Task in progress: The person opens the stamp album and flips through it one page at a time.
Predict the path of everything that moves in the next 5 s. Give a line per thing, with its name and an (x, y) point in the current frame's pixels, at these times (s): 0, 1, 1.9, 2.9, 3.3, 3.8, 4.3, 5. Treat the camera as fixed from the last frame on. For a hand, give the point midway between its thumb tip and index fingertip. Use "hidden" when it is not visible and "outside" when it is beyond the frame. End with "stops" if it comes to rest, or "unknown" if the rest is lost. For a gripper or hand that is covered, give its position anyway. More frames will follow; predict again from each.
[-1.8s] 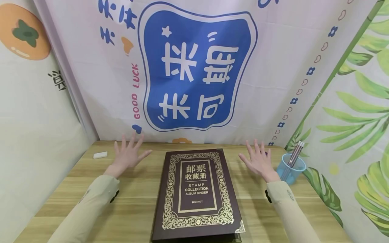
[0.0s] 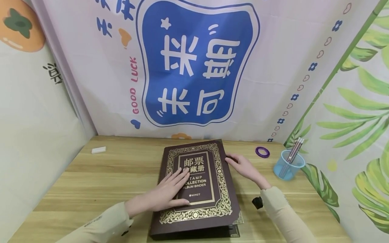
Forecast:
brown stamp album binder: (195, 187) (189, 184) (186, 186) (173, 188) (166, 188) (165, 189) (168, 189) (172, 191)
left hand: (185, 186) (196, 156) (195, 145) (139, 135) (122, 134) (104, 141) (96, 159) (101, 183)
right hand: (220, 156) (207, 136) (203, 136) (211, 182) (211, 182) (218, 181) (224, 180) (227, 178)

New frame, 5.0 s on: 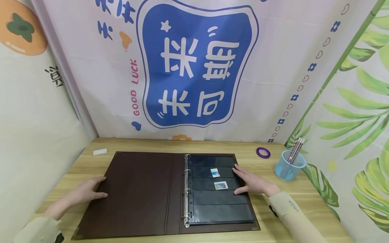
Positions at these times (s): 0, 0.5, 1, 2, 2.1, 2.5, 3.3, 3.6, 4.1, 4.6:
left hand: (102, 185) (114, 181) (142, 176) (171, 184) (171, 185) unknown
right hand: (228, 179) (228, 179) (226, 169) (222, 164) (222, 164) (222, 164) (221, 165) (221, 165) (223, 164) (227, 162)

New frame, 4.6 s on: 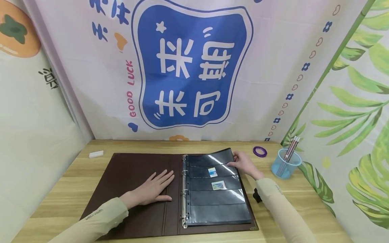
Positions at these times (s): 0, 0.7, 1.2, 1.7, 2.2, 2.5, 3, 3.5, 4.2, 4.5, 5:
black album page with blue-white and landscape stamps: (216, 186) (217, 182) (213, 178) (206, 171) (201, 170) (198, 171) (191, 170) (184, 170) (151, 182) (149, 186) (152, 189)
right hand: (224, 161) (223, 149) (220, 140) (208, 131) (201, 128) (198, 131) (191, 141) (181, 147) (207, 153) (213, 157) (219, 164)

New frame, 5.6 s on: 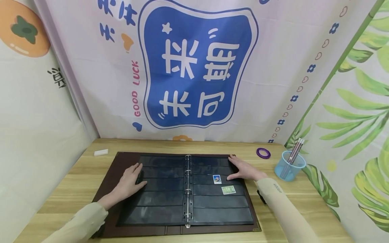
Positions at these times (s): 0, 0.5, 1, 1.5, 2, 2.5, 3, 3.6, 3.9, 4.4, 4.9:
black album page with blue and green stamps: (219, 189) (219, 189) (220, 189) (220, 188) (220, 189) (220, 185) (220, 180) (212, 172) (209, 170) (208, 170) (204, 171)
left hand: (140, 173) (151, 179) stops
right hand: (222, 167) (223, 167) (222, 168) (221, 169) (223, 165) (228, 158) (224, 146) (215, 132) (210, 132) (210, 139) (205, 148)

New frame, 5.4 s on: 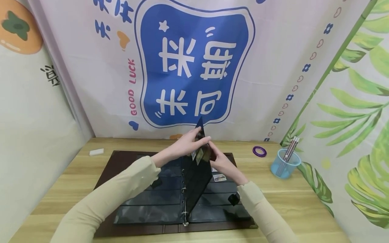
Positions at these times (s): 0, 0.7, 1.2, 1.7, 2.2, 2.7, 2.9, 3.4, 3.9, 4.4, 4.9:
black album page with blue and green stamps: (197, 170) (156, 175) (151, 184) (153, 187) stops
black album page with two white rectangular stamps: (218, 191) (218, 191) (218, 191) (218, 191) (218, 191) (218, 191) (217, 188) (217, 187) (217, 186) (217, 182) (212, 174)
left hand: (199, 132) (146, 139) (128, 160) (130, 172) (137, 174) (141, 177) unknown
right hand: (198, 147) (209, 155) (215, 161) (219, 166) (219, 166) (219, 166) (219, 166) (221, 164) (228, 164) (227, 155) (222, 140)

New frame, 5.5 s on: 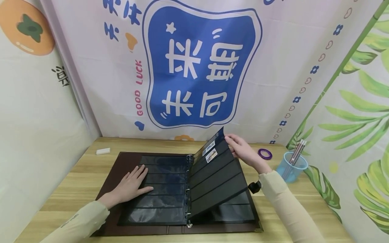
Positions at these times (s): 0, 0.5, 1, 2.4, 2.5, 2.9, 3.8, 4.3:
black album page with two white rectangular stamps: (216, 175) (209, 174) (207, 174) (168, 170) (163, 172) (156, 181) (158, 187) (158, 189)
left hand: (145, 178) (151, 171) (195, 139) (158, 132) (153, 135) (137, 149) (136, 167) (141, 171)
right hand: (219, 137) (213, 150) (208, 153) (220, 173) (220, 173) (220, 173) (220, 173) (222, 170)

